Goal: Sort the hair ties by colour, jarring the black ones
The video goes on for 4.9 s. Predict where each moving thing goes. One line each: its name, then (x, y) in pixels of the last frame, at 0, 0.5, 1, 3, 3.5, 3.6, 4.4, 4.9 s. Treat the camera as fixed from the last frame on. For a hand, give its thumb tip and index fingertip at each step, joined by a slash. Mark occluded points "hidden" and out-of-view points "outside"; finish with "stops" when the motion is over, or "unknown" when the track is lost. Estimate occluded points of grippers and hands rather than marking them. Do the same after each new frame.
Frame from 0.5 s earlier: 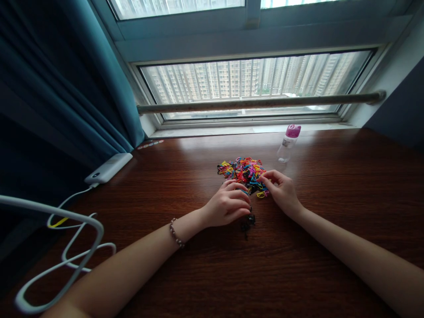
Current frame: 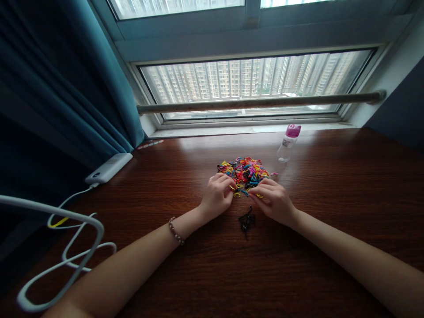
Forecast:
left hand: (231, 189)/(237, 191) (234, 190)/(236, 191) (232, 183)/(233, 184) (228, 200)/(236, 203) (232, 201)/(232, 201) (232, 200)/(232, 200) (247, 207)/(253, 191) (246, 203)/(248, 189)
right hand: (252, 197)/(248, 198) (256, 187)/(252, 183) (257, 183)/(256, 177) unknown

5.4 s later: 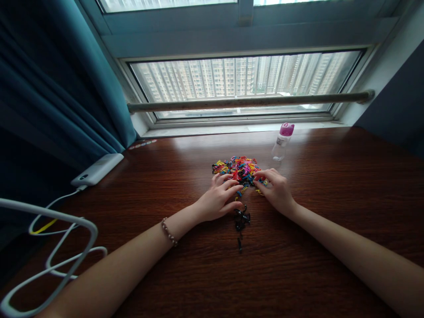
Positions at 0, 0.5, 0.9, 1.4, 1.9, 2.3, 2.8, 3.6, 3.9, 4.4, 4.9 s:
black hair tie: hidden (251, 183) (236, 250) (246, 266) stops
black hair tie: hidden hidden (228, 183) (233, 189) (248, 216) (243, 218) hidden hidden hidden hidden hidden
black hair tie: hidden hidden hidden hidden hidden hidden (232, 188) (253, 229) (256, 232) stops
left hand: (241, 204)/(245, 189) (238, 197)/(241, 185) (230, 184)/(229, 182) (233, 189)/(232, 191) (243, 217)/(249, 212) (232, 191)/(234, 189) (232, 190)/(231, 193) (245, 230)/(254, 234) (245, 228)/(255, 225) (232, 203)/(240, 203) (231, 199)/(244, 191)
right hand: (257, 181)/(254, 178) (254, 185)/(251, 184) (251, 189)/(247, 190) (252, 188)/(249, 189) (253, 187)/(252, 183) (246, 198)/(242, 197) (252, 183)/(249, 183) (255, 184)/(245, 179) (258, 187)/(245, 185) (256, 186)/(245, 185) (257, 186)/(245, 190)

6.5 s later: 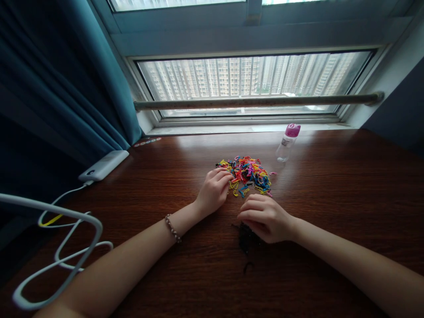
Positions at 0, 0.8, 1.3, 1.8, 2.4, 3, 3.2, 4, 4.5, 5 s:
black hair tie: hidden hidden hidden hidden (246, 185) (246, 218) (242, 228) (247, 231) hidden hidden
left hand: (229, 183)/(236, 179) (234, 196)/(247, 192) (230, 189)/(235, 188) (224, 183)/(230, 179) (220, 181)/(222, 167) (223, 179)/(224, 171) (223, 180)/(224, 173) (225, 179)/(228, 176) (231, 183)/(232, 182) (228, 183)/(231, 180)
right hand: (246, 222)/(239, 223) (253, 190)/(247, 191) (254, 188)/(246, 186) (255, 188)/(246, 185) (255, 192)/(244, 187) (255, 214)/(250, 220) (253, 228)/(245, 231) (258, 184)/(250, 182) (262, 181)/(255, 178) (259, 185)/(252, 184)

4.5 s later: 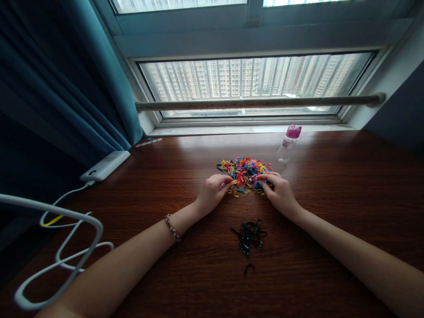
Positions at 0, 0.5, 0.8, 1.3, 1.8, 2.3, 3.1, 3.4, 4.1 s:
black hair tie: hidden hidden hidden hidden hidden hidden hidden (228, 176) (256, 221)
left hand: (232, 184)/(233, 183) (229, 184)/(232, 181) (230, 183)/(232, 177) (236, 190)/(240, 190) (238, 195)/(242, 195) (231, 188)/(239, 184) (229, 182)/(231, 178) (228, 178)/(228, 175) (251, 221)/(255, 222)
right hand: (263, 182)/(256, 179) (260, 185)/(253, 185) (262, 183)/(254, 182) (266, 179)/(258, 177) (262, 190)/(256, 192) (256, 191)/(245, 184) (263, 184)/(253, 179) (262, 180)/(260, 179) (265, 173)/(264, 170)

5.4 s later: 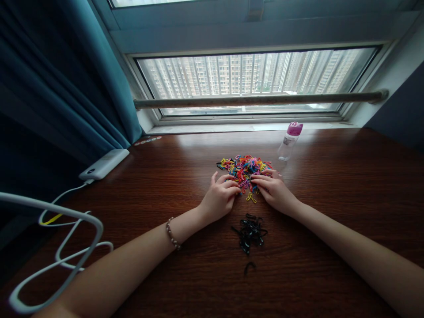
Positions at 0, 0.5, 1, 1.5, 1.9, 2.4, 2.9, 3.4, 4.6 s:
left hand: (234, 194)/(242, 195) (235, 189)/(237, 189) (244, 202)/(250, 203) (237, 190)/(242, 189) (231, 185)/(236, 175) (232, 185)/(235, 181) (231, 184)/(234, 182) (232, 181)/(232, 178) (249, 219)/(252, 221)
right hand: (259, 185)/(250, 183) (264, 180)/(255, 177) (267, 179)/(259, 181) (255, 204)/(248, 211) (261, 184)/(256, 183) (264, 179)/(256, 174) (261, 184)/(256, 178) (264, 179)/(263, 173) (257, 186)/(255, 189)

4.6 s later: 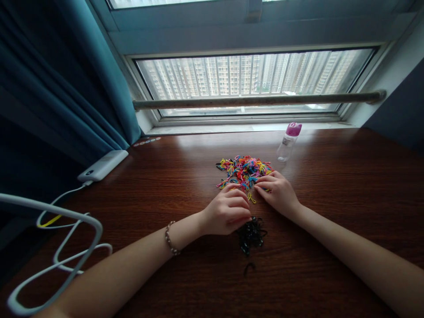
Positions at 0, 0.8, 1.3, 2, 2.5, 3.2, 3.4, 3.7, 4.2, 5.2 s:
black hair tie: hidden hidden hidden hidden hidden hidden hidden (240, 187) (256, 221) hidden
left hand: (249, 220)/(252, 221) (250, 207)/(248, 182) (249, 205)/(252, 183) (246, 198)/(240, 184) (249, 207)/(252, 188) (244, 200)/(246, 195) (241, 197)/(246, 193) (238, 191)/(240, 192) (250, 222)/(255, 225) (225, 184)/(224, 180)
right hand: (257, 187)/(255, 189) (262, 183)/(260, 178) (257, 194)/(249, 189) (259, 184)/(252, 179) (260, 183)/(253, 175) (264, 181)/(255, 174) (264, 181)/(255, 173) (258, 185)/(252, 183) (261, 183)/(257, 173) (247, 222)/(240, 222)

